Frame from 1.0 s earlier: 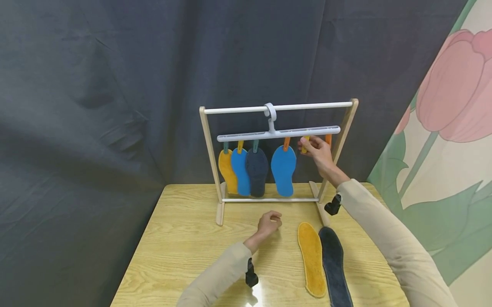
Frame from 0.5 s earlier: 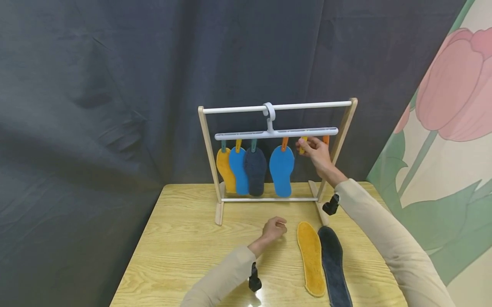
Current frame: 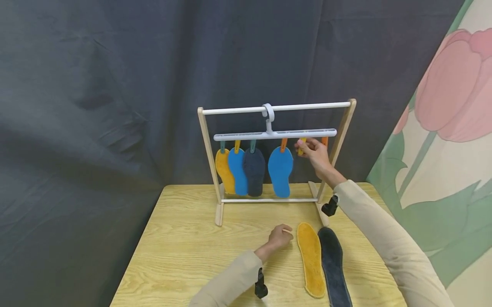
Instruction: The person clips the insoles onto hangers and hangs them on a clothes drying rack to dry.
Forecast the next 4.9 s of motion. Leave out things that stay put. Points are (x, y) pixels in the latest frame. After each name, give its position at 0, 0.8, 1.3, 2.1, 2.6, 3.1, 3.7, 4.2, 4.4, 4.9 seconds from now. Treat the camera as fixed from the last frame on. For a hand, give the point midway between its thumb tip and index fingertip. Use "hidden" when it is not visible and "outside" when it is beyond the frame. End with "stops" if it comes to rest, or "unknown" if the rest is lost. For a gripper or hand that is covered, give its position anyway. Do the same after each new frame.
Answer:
yellow insole: (311, 259) (311, 259) (312, 258) (310, 255) (305, 250) (296, 237) (290, 217) (287, 200) (287, 197) (289, 191)
left hand: (298, 234) (304, 237) (309, 235) (308, 237) (301, 229) (294, 219) (290, 204) (286, 187) (287, 183) (288, 177)

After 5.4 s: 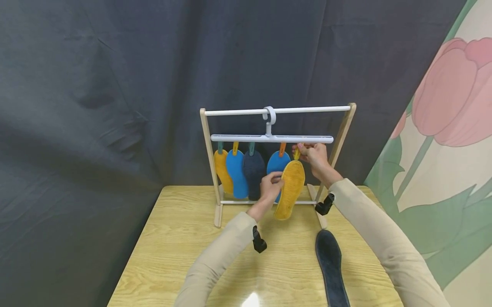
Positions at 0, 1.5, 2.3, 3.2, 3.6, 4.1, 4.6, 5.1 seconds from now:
yellow insole: (291, 190) (291, 181) (289, 181) (293, 175) (295, 175) stops
left hand: (290, 177) (290, 172) (288, 176) (285, 179) (286, 181) (288, 187) (290, 193) (290, 199)
right hand: (302, 144) (302, 145) (300, 145) (301, 149) (302, 152) (305, 156) (309, 155) (314, 152)

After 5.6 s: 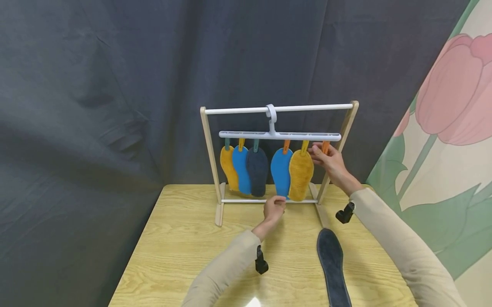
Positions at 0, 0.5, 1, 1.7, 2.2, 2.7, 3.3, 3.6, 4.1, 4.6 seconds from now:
left hand: (291, 202) (294, 207) (300, 217) (312, 231) (322, 240) (329, 240) (336, 252) (336, 253) (331, 253) (323, 248)

